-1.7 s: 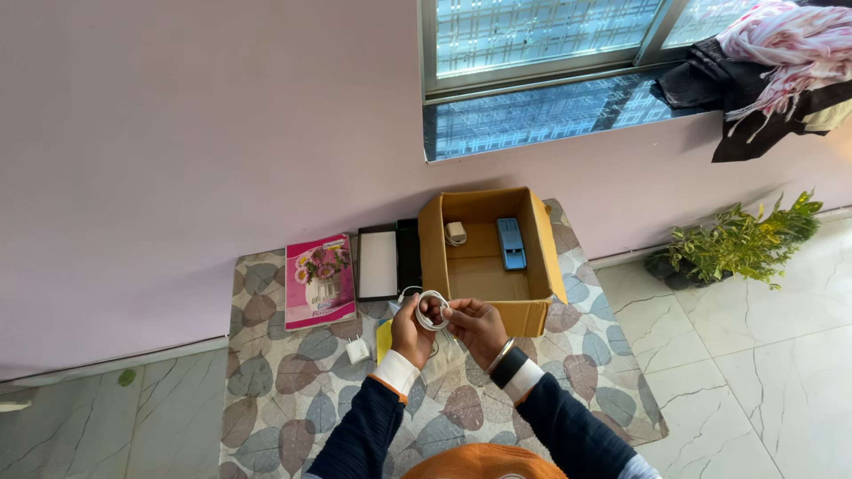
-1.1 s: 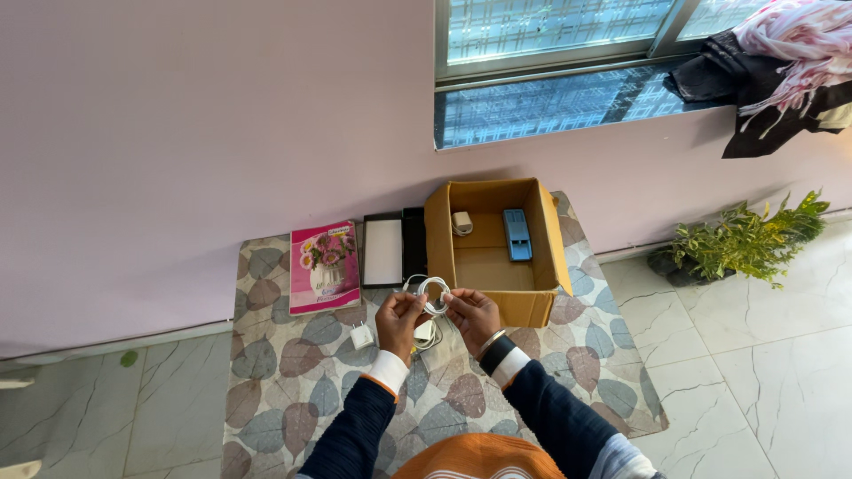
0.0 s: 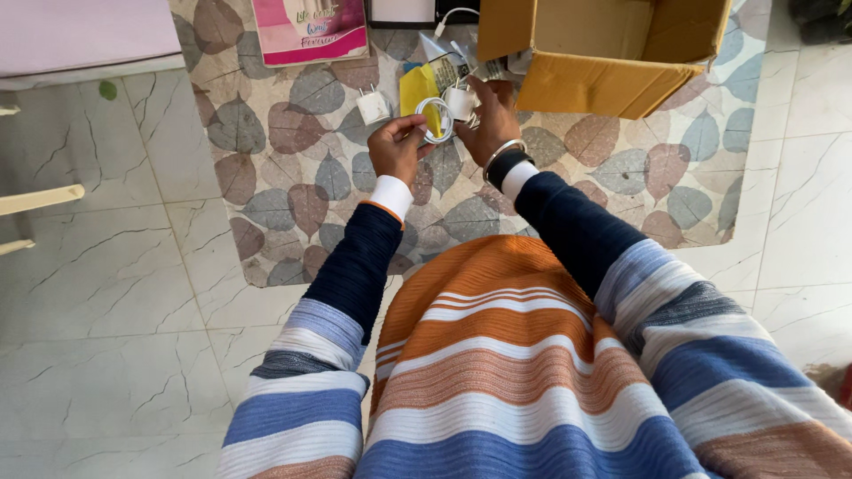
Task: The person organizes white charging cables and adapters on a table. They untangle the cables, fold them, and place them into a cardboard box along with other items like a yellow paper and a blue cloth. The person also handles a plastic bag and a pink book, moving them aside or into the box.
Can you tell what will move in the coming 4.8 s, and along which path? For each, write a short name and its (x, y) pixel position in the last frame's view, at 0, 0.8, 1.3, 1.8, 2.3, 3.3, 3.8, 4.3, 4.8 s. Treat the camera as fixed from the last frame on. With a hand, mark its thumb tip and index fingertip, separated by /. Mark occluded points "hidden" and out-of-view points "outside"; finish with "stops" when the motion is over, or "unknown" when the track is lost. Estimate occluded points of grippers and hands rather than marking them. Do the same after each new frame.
white charging cable: (434, 120) (438, 107) (455, 78) outside outside outside outside stops
white power adapter: (459, 102) (451, 111) (463, 84) outside outside outside outside stops
white charging cable: (453, 19) (453, 19) (453, 19) (453, 19) (453, 19) (453, 19) (453, 19) (453, 19) (442, 104)
left hand: (422, 124)/(425, 117) (423, 110)/(419, 97) (432, 83)/(432, 68) outside outside outside outside (430, 79)/(428, 74) (411, 105)/(410, 101)
right hand: (456, 128)/(471, 78) (452, 133)/(460, 91) (471, 99)/(478, 76) outside outside outside outside (516, 61)/(510, 39) (458, 124)/(447, 99)

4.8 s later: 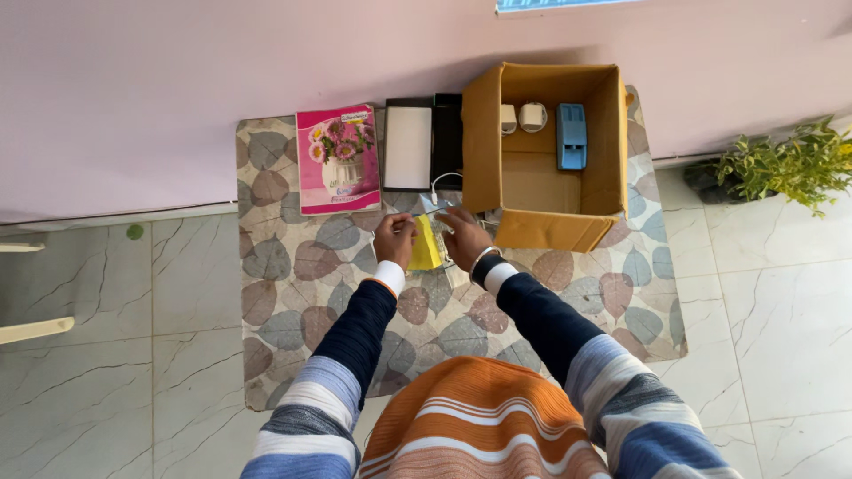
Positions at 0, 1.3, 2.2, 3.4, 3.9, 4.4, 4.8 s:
white charging cable: (437, 220) (430, 249) (464, 268) (467, 275) (489, 263) (472, 243) (496, 275)
left hand: (411, 221)/(410, 218) (417, 243)/(426, 249) (457, 221)/(469, 218) (479, 220)/(483, 213) (476, 226)/(482, 244) (470, 208)/(479, 205) (480, 232)/(479, 240)
right hand: (449, 235)/(440, 216) (445, 266)/(435, 249) (459, 299)/(452, 282) (468, 285)/(456, 276) (490, 244)/(503, 232) (475, 258)/(460, 254) (497, 260)/(486, 251)

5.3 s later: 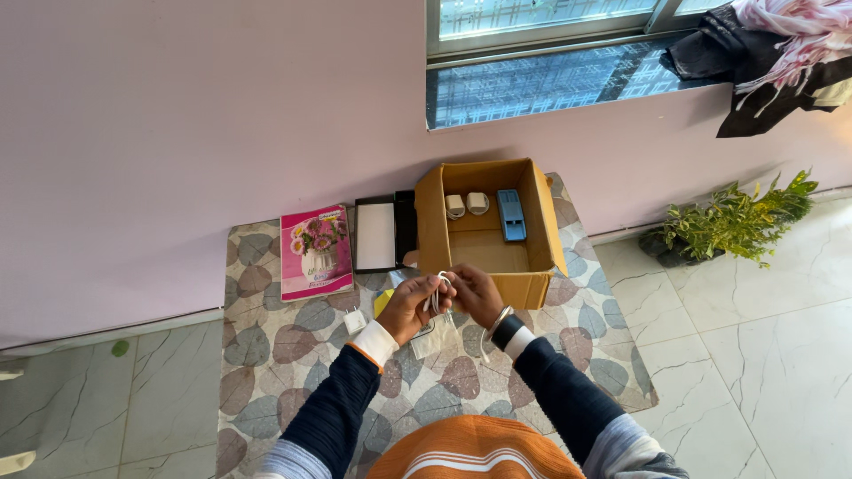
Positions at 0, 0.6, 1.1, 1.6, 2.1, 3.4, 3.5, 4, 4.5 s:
left hand: (433, 278)/(443, 289) (425, 275)/(431, 278) (429, 270)/(436, 286) (441, 283)/(442, 285) (440, 287)/(445, 312) (409, 268)/(413, 286) (409, 270)/(413, 287) (408, 271)/(418, 286) (419, 273)/(419, 279)
right hand: (451, 277)/(445, 277) (428, 313)/(426, 312) (454, 275)/(449, 277) (427, 326)/(428, 329) (444, 307)/(451, 300) (444, 296)/(441, 293) (444, 294)/(441, 293) (443, 294)/(446, 285) (452, 289)/(454, 285)

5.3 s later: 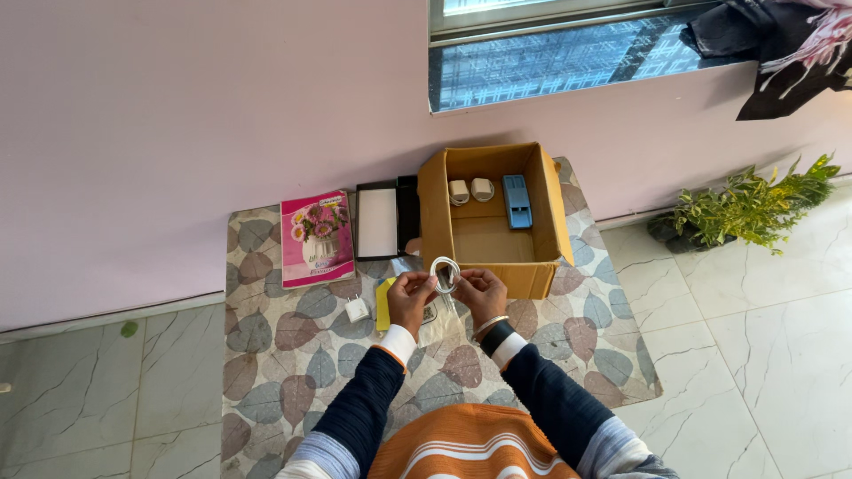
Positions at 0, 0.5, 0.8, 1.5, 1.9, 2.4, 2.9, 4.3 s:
white charging cable: (445, 275) (426, 285) (398, 297) (363, 311) (362, 314) (391, 310) (423, 283) (453, 221)
white power adapter: (357, 310) (357, 310) (357, 310) (359, 287) (353, 275) (376, 284) (423, 275) hidden
left hand: (433, 278)/(429, 277) (416, 291)/(411, 289) (392, 306)/(386, 300) (359, 319)/(354, 314) (356, 319)/(351, 315) (382, 309)/(379, 300) (415, 286)/(409, 275) (451, 217)/(445, 221)
right hand: (458, 276)/(462, 274) (440, 286)/(444, 283) (410, 296)/(415, 292) (382, 304)/(369, 284) (372, 296)/(370, 272) (394, 300)/(383, 276) (435, 295)/(433, 264) (464, 224)/(462, 214)

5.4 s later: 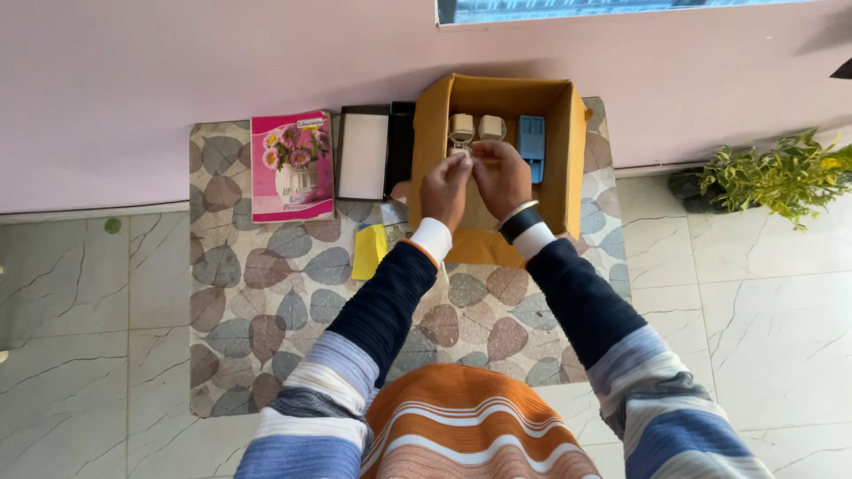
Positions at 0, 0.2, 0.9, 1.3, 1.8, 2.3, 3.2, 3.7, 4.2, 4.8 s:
clear printed plastic bag: (397, 233) (397, 233) (411, 249) (413, 278) (411, 312) (413, 310) (430, 227) (426, 238) (431, 256) (441, 287)
left hand: (466, 161)/(463, 158) (400, 206)/(399, 203) (402, 260)/(383, 240) (399, 263)/(407, 250) (371, 317)/(399, 284) (382, 285)/(407, 272) (375, 232)/(367, 213) (377, 248)/(373, 226) (373, 249)/(370, 240) (425, 279)/(424, 254)
right hand: (475, 164)/(477, 149) (436, 230)/(436, 222) (425, 273)/(434, 261) (376, 323)/(376, 304) (369, 330)/(366, 303) (459, 268)/(455, 231) (491, 219)/(504, 218) (486, 237)/(491, 222) (489, 240)/(494, 234) (475, 258)/(477, 244)

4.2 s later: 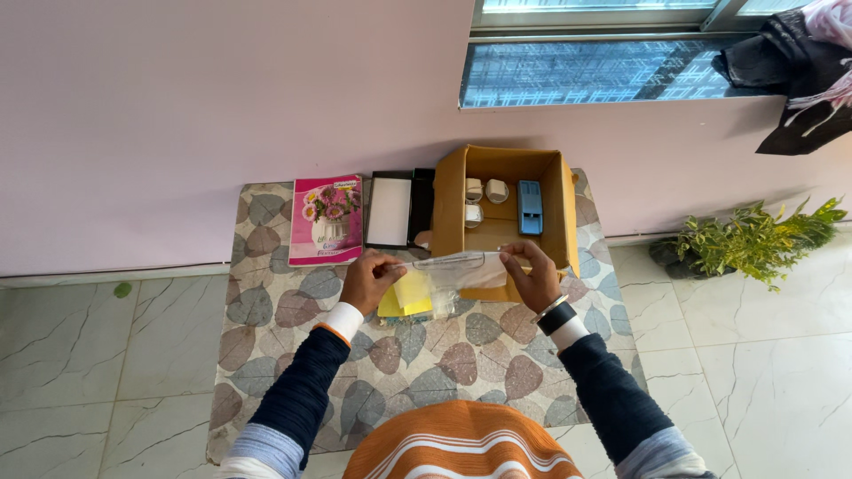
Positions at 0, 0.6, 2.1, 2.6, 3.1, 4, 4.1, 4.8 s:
clear printed plastic bag: (455, 271) (469, 290) (461, 274) (471, 266) (475, 272) (517, 213) (507, 226) (480, 261)
left hand: (404, 271)/(400, 265) (454, 285)/(452, 266) (437, 273)/(427, 264) (442, 270)/(440, 262) (454, 244)/(448, 243) (488, 230)/(496, 201) (481, 228)/(490, 218) (464, 274)/(463, 272)
right hand: (503, 255)/(507, 252) (495, 264)/(496, 254) (488, 283)/(489, 269) (498, 273)/(500, 268) (500, 263)/(519, 257) (528, 225)/(538, 205) (516, 243)/(524, 223) (491, 266)/(493, 256)

